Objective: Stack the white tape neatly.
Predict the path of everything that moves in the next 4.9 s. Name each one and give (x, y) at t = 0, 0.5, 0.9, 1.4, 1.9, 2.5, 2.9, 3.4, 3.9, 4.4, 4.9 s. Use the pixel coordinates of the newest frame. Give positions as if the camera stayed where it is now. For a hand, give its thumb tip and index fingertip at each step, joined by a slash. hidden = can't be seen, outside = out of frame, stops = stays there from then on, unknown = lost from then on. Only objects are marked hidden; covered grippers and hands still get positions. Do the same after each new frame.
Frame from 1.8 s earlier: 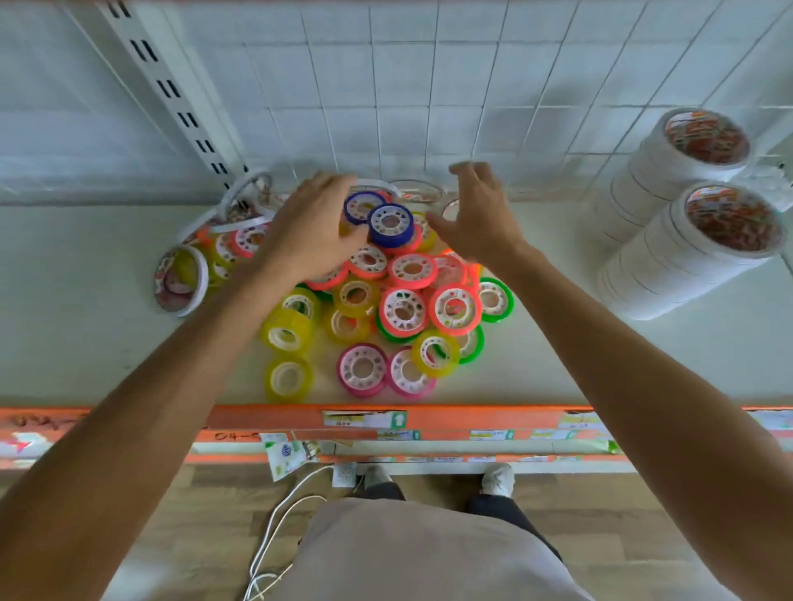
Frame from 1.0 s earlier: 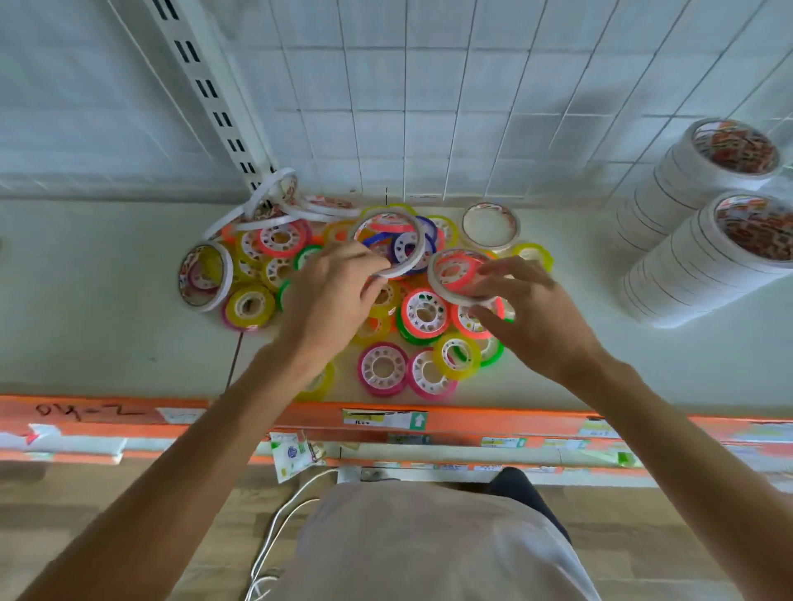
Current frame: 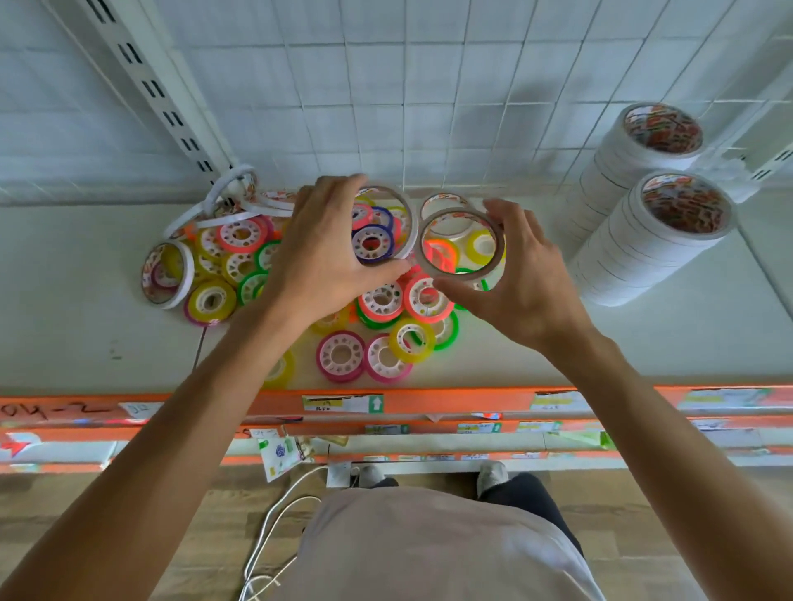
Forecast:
white tape roll: (380, 226) (577, 205) (600, 215) (607, 250) (615, 255) (672, 225) (739, 199) (689, 115) (678, 118) (671, 121) (670, 121)
white tape roll: (461, 245) (720, 200) (697, 202) stops
left hand: (407, 261)/(365, 180) (606, 256)/(564, 164) (638, 259)/(588, 172) (650, 290)/(593, 210) (660, 293)/(600, 211) (716, 281)/(655, 184) (745, 273)/(737, 158) (639, 186)/(623, 111) (649, 197)/(612, 136) (620, 207)/(608, 142) (630, 249)/(595, 186)
right hand: (435, 283)/(481, 208) (692, 237)/(783, 163) (687, 233)/(752, 164) (682, 231)/(737, 156) (677, 237)/(733, 158) (759, 249)/(766, 167) (765, 262)/(746, 170) (694, 157)/(691, 107) (690, 158)/(677, 103) (685, 158)/(678, 91) (746, 229)/(722, 134)

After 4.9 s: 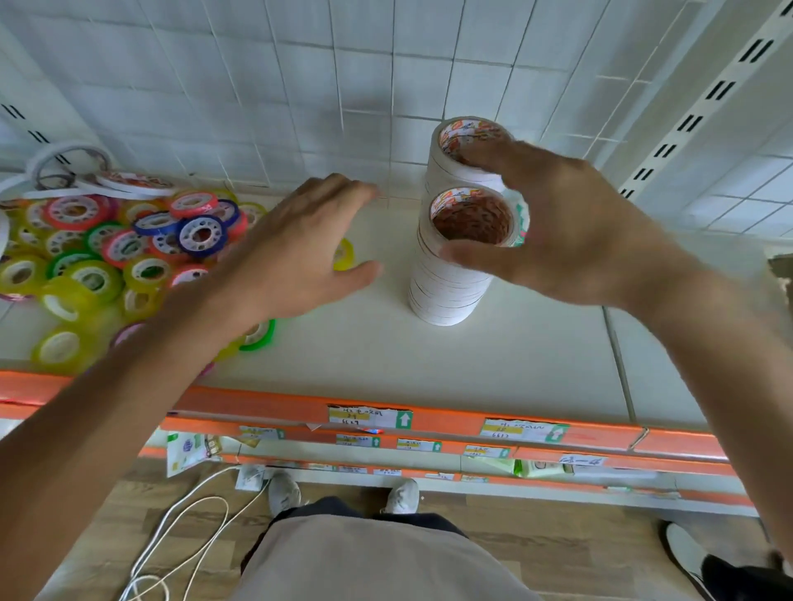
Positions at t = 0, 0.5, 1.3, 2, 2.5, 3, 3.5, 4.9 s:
white tape roll: (68, 165) (68, 165) (58, 164) (65, 281) (78, 283) (130, 262) (313, 271) (364, 278)
white tape roll: (134, 182) (134, 182) (126, 186) (150, 245) (151, 243) (241, 228) (467, 223) (471, 213)
left hand: (382, 263)/(373, 197) (238, 304)/(240, 242) (38, 173)/(40, 166) (42, 320)/(49, 305) (86, 303)/(50, 231) (144, 301)/(97, 211) (332, 317)/(301, 225) (391, 324)/(355, 229)
right hand: (448, 250)/(461, 155) (265, 291)/(280, 220) (97, 203)/(121, 175) (135, 283)/(137, 231) (107, 269)/(142, 199) (188, 263)/(255, 176) (421, 250)/(504, 185) (440, 251)/(509, 171)

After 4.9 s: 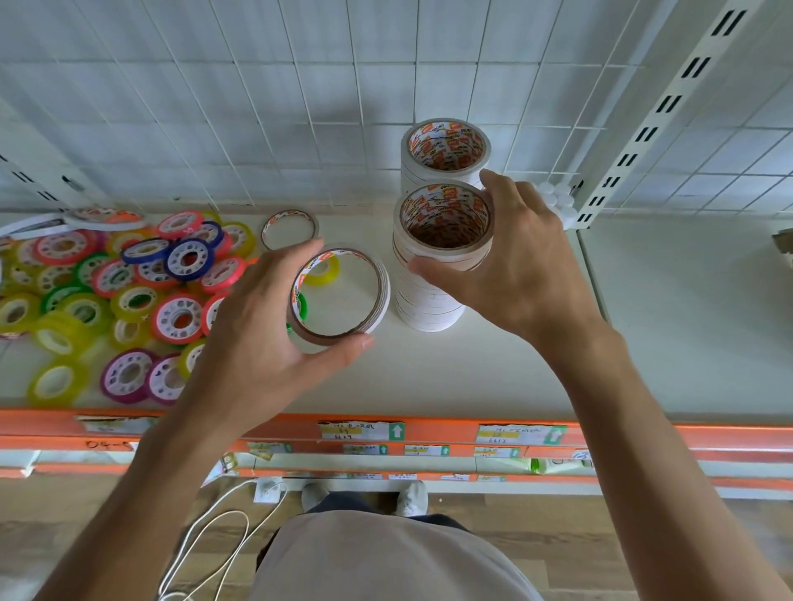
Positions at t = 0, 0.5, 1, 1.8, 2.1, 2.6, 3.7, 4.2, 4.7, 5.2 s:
white tape roll: (338, 295) (344, 293) (364, 279) (346, 282) (331, 275) (341, 272) (449, 212) stops
left hand: (366, 341)/(325, 246) (369, 339)/(328, 243) (394, 327)/(349, 225) (374, 326)/(328, 225) (361, 320)/(312, 228) (369, 321)/(322, 223) (482, 260)/(437, 157) (485, 258)/(440, 162) (483, 257)/(441, 160) (484, 273)/(440, 162)
right hand: (413, 261)/(480, 172) (416, 273)/(492, 183) (416, 273)/(492, 187) (414, 275)/(497, 182) (402, 268)/(509, 180) (410, 283)/(507, 186) (479, 288)/(519, 210) (486, 286)/(514, 233) (475, 296)/(500, 245) (466, 310)/(492, 258)

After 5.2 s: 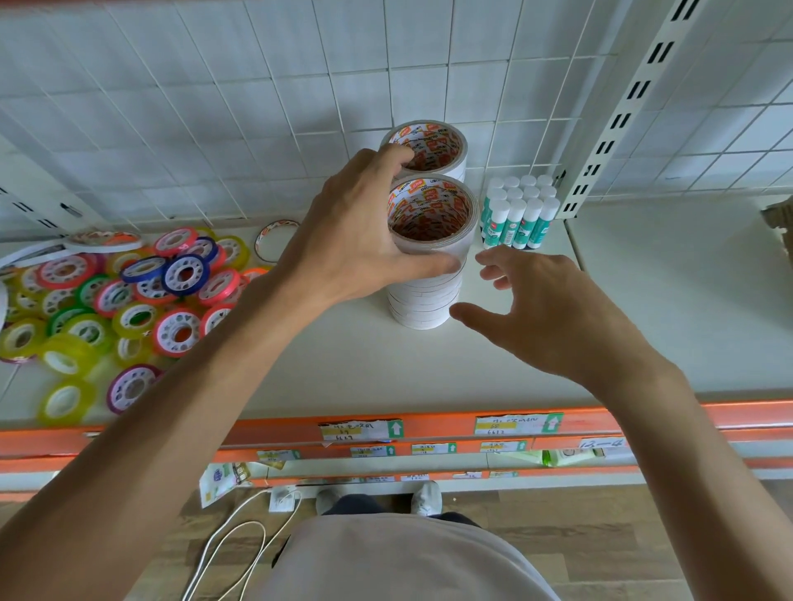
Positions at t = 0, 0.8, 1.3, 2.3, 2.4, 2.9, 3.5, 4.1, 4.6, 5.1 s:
white tape roll: (31, 250) (31, 250) (31, 250) (12, 258) (30, 274) (93, 315) (135, 274) (306, 191) (313, 199) (327, 195)
white tape roll: (105, 240) (105, 240) (105, 240) (81, 239) (99, 265) (166, 321) (222, 286) (432, 132) (425, 139) (422, 141)
left hand: (461, 266)/(415, 163) (230, 383)/(211, 319) (28, 363)/(21, 308) outside outside (77, 352)/(62, 301) (130, 325)/(93, 241) (323, 242)/(284, 157) (339, 241)/(279, 145) (352, 236)/(297, 144)
right hand: (450, 304)/(474, 252) (236, 364)/(243, 300) (69, 359)/(87, 298) (69, 264)/(89, 256) (91, 299)/(102, 292) (135, 360)/(180, 326) (182, 334)/(253, 253) (400, 179)/(472, 93) (401, 164)/(449, 108) (400, 160)/(445, 99)

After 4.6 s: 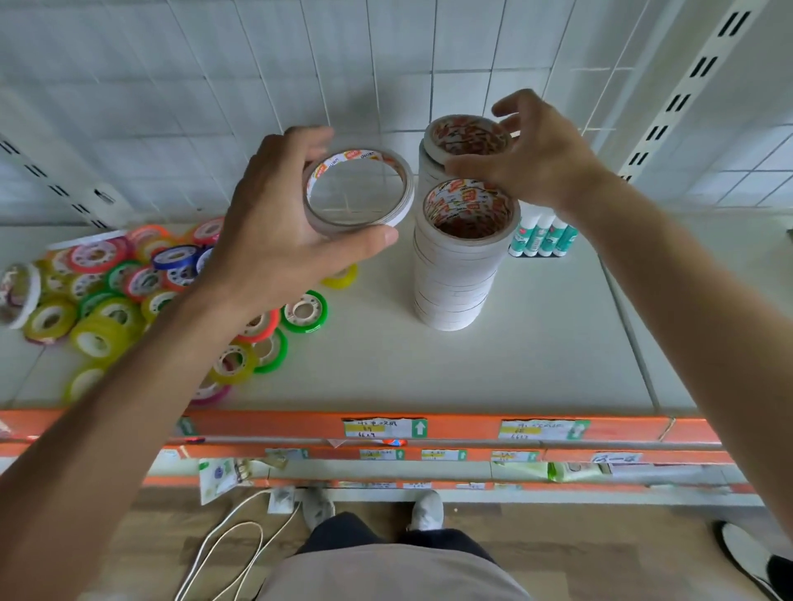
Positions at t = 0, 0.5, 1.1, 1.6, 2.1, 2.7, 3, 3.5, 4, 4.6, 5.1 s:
white tape roll: (358, 191) (372, 188) (351, 185) (355, 185) (413, 168) (471, 128) (470, 130) (471, 130) (464, 132) stops
left hand: (388, 232)/(331, 136) (399, 228)/(347, 136) (382, 220)/(325, 134) (384, 224)/(326, 133) (442, 214)/(395, 123) (503, 151)/(452, 92) (497, 156)/(447, 100) (498, 162)/(444, 112) (508, 149)/(444, 95) (379, 335)/(378, 276) (170, 366)/(173, 320)
right hand: (444, 163)/(491, 111) (443, 158)/(487, 102) (442, 158)/(489, 104) (443, 154)/(497, 109) (508, 230)/(534, 173) (507, 235)/(538, 186) (506, 241)/(534, 192) (502, 247)/(537, 188) (494, 258)/(529, 194) (378, 369)/(399, 295) (225, 350)/(244, 283)

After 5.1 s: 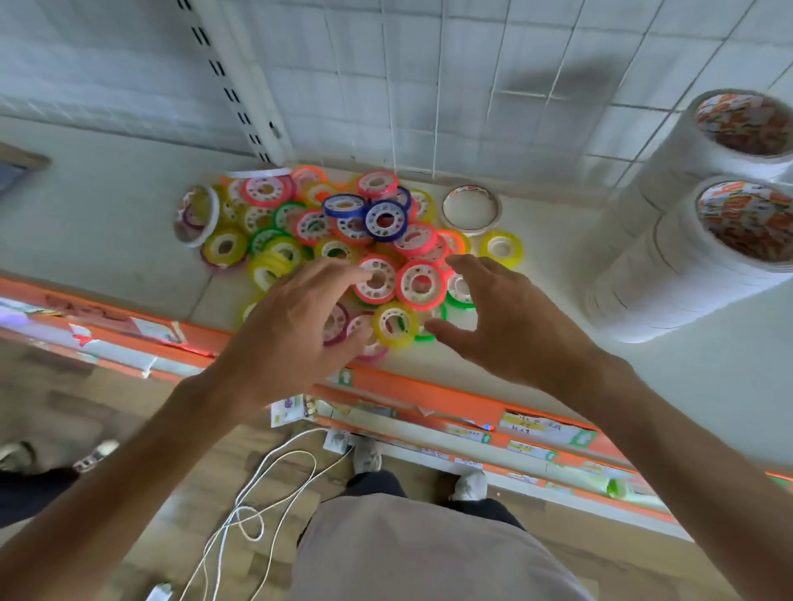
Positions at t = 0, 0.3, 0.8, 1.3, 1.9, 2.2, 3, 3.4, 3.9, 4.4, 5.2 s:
white tape roll: (196, 216) (196, 216) (200, 209) (197, 264) (198, 276) (248, 270) (556, 281) (543, 300) (561, 311) (585, 329) (624, 315)
white tape roll: (258, 172) (258, 172) (255, 174) (282, 222) (275, 205) (356, 231) (765, 213) (745, 209) (746, 211) (740, 210) (750, 209)
left hand: (369, 325)/(367, 277) (269, 287)/(263, 244) (219, 233)/(190, 193) (211, 292)/(198, 237) (220, 302)/(192, 244) (267, 306)/(239, 232) (578, 329)/(542, 229) (560, 345)/(530, 250) (581, 357)/(549, 263) (607, 376)/(568, 273) (643, 362)/(604, 257)
right hand: (423, 321)/(441, 253) (330, 277)/(346, 225) (241, 179)/(250, 155) (275, 247)/(277, 232) (237, 233)/(269, 174) (308, 259)/(366, 184) (714, 241)/outside (701, 236)/outside (708, 238)/outside (701, 240)/outside (662, 272)/(750, 233)

